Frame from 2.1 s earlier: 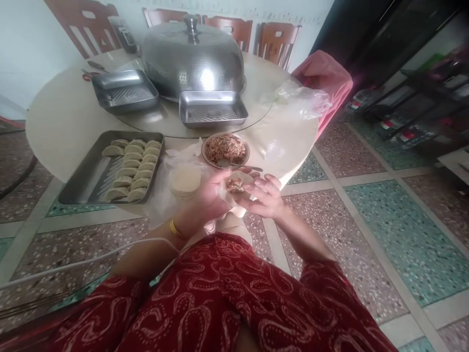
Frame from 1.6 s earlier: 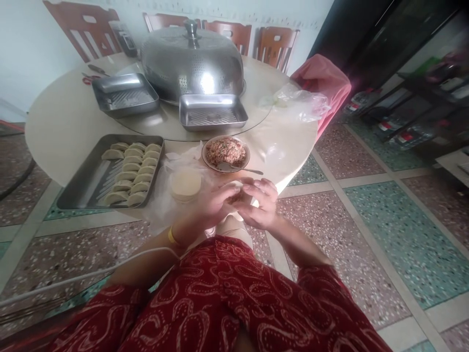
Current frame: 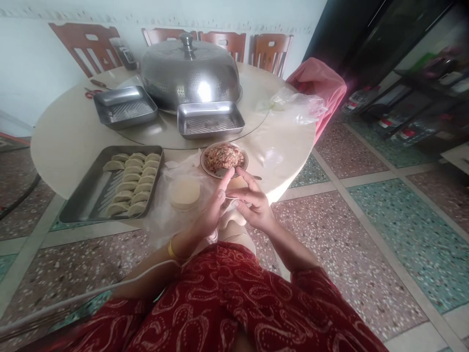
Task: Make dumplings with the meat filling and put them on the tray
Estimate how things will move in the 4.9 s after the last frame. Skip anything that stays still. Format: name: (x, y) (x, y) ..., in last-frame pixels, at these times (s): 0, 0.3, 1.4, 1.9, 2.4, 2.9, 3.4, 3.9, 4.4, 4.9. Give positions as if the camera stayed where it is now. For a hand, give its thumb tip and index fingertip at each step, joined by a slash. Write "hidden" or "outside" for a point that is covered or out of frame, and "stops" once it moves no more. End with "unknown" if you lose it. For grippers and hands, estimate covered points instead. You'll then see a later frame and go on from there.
meat-filled dumpling: (232, 202) (235, 197) (222, 203) (221, 202) (221, 203) (218, 204) (215, 208) (214, 207) stops
left hand: (227, 188)/(234, 169) (226, 193)/(230, 181) (216, 196)/(216, 200) (215, 199)/(220, 200) (215, 198)/(216, 197) (208, 203)/(208, 204) (208, 201)/(209, 207) (207, 203)/(209, 208) (207, 211)/(205, 205) (206, 208)/(203, 205)
right hand: (232, 202)/(223, 198) (238, 196)/(231, 194) (221, 201)/(220, 201) (220, 202)/(220, 197) (221, 201)/(214, 199) (222, 201)/(216, 200) (215, 208)/(209, 208) (213, 208)/(212, 205) (214, 203)/(209, 202) (215, 201)/(209, 199)

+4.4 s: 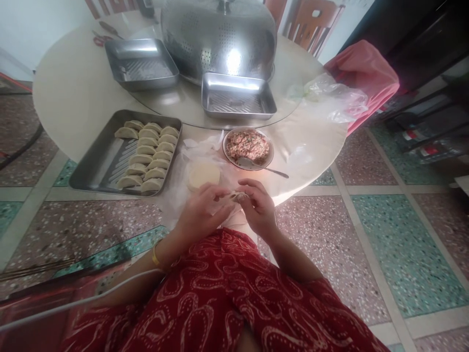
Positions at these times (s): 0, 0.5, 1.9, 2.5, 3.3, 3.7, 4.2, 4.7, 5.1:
meat-filled dumpling: (237, 198) (238, 195) (230, 188) (239, 189) (242, 192) (244, 192) (243, 193) (242, 190) (240, 187)
left hand: (231, 204)/(229, 196) (230, 199)/(226, 196) (237, 182)/(240, 183) (245, 187)/(237, 184) (248, 191)/(241, 188) (251, 193)/(245, 191) (252, 193)/(245, 191) (249, 191)/(246, 180) (243, 184)/(242, 180)
right hand: (239, 196)/(233, 194) (240, 193)/(234, 191) (248, 183)/(233, 168) (254, 188)/(251, 178) (254, 188)/(249, 187) (254, 185)/(254, 190) (256, 188)/(248, 189) (253, 190)/(242, 193) (267, 187)/(261, 181)

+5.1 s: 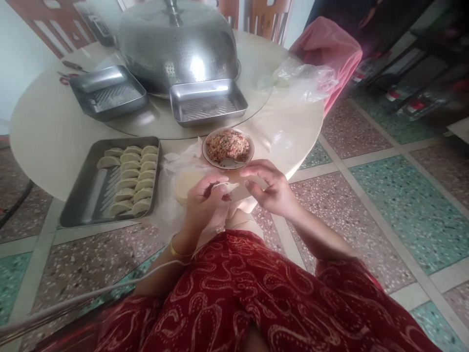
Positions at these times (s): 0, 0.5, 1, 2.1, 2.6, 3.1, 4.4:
meat-filled dumpling: (223, 189) (228, 188) (229, 189) (231, 189) (231, 187) (229, 187) (233, 189)
left hand: (224, 185)/(225, 182) (231, 185)/(230, 181) (230, 185)/(230, 181) (232, 185)/(230, 181) (231, 185)/(229, 180) (230, 185)/(229, 180) (235, 189)/(233, 181)
right hand: (247, 182)/(238, 178) (241, 187)/(236, 185) (241, 187)/(237, 189) (239, 189)/(237, 188) (241, 188)/(234, 179) (239, 189)/(233, 188) (245, 186)/(236, 187)

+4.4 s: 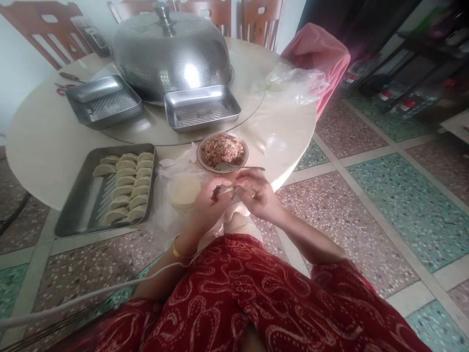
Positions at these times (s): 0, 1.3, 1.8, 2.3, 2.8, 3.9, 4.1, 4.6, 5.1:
meat-filled dumpling: (228, 193) (230, 195) (244, 211) (252, 213) (255, 215) stops
left hand: (230, 193)/(227, 185) (233, 193)/(231, 192) (247, 209)/(248, 208) (252, 211)/(252, 210) (259, 218)/(259, 214) (259, 214)/(260, 204) (257, 212)/(255, 211) (259, 217)/(256, 216) (256, 213)/(255, 211)
right hand: (239, 189)/(230, 191) (239, 194)/(233, 194) (255, 174)/(224, 175) (263, 175)/(227, 176) (263, 178)/(232, 180) (261, 177)/(235, 170) (258, 179)/(236, 174) (258, 179)/(232, 175) (258, 181)/(240, 175)

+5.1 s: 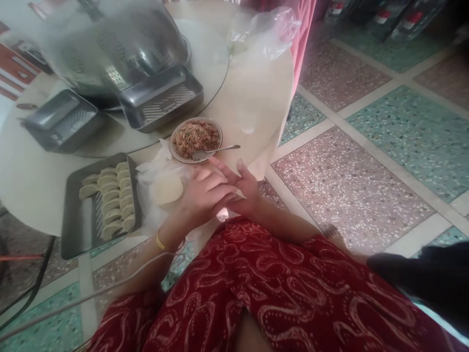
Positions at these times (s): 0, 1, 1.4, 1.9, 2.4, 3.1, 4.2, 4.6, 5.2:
meat-filled dumpling: (237, 196) (237, 190) (237, 188) (235, 183) (238, 185) (238, 185) (243, 180) stops
left hand: (235, 195)/(235, 193) (227, 187)/(228, 188) (225, 189)/(224, 187) (214, 186)/(216, 184) (217, 183)/(222, 180) (220, 184)/(221, 184) (229, 182)/(228, 188) (228, 182)/(228, 183) (230, 182)/(231, 183)
right hand: (235, 162)/(210, 161) (244, 153)/(219, 151) (247, 153)/(223, 149) (253, 148)/(229, 143) (254, 147)/(232, 145) (254, 144)/(232, 140) (262, 143)/(238, 136) stops

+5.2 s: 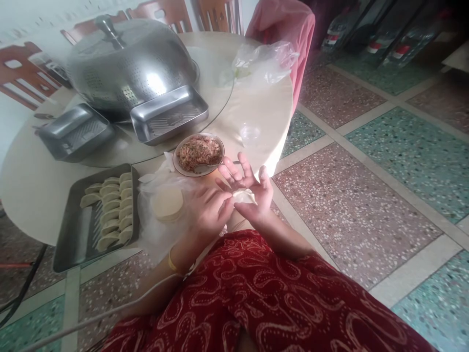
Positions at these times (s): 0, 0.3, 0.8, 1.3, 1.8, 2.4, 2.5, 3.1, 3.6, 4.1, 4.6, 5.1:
meat-filled dumpling: (243, 198) (244, 198) (244, 200) (243, 201) (243, 203) (245, 205) (246, 207) (252, 211) (251, 207) (248, 207) (251, 210) hidden
left hand: (230, 198)/(231, 199) (230, 197)/(233, 195) (230, 199)/(233, 199) (234, 198)/(236, 199) (235, 201)/(238, 199) (244, 204)/(246, 201) (247, 204)/(245, 206) (253, 209)/(251, 211) (252, 212)/(254, 204) (247, 207)/(247, 205) (252, 210)/(247, 211) (257, 213)/(254, 211)
right hand: (263, 162)/(241, 152) (261, 163)/(239, 153) (261, 164)/(239, 158) (256, 166)/(233, 163) (250, 168)/(229, 165) (245, 170)/(220, 167) (244, 171)/(218, 167) (245, 173)/(220, 173) (251, 170)/(224, 170) (246, 172)/(220, 169) (246, 171)/(219, 172) (247, 172)/(226, 166)

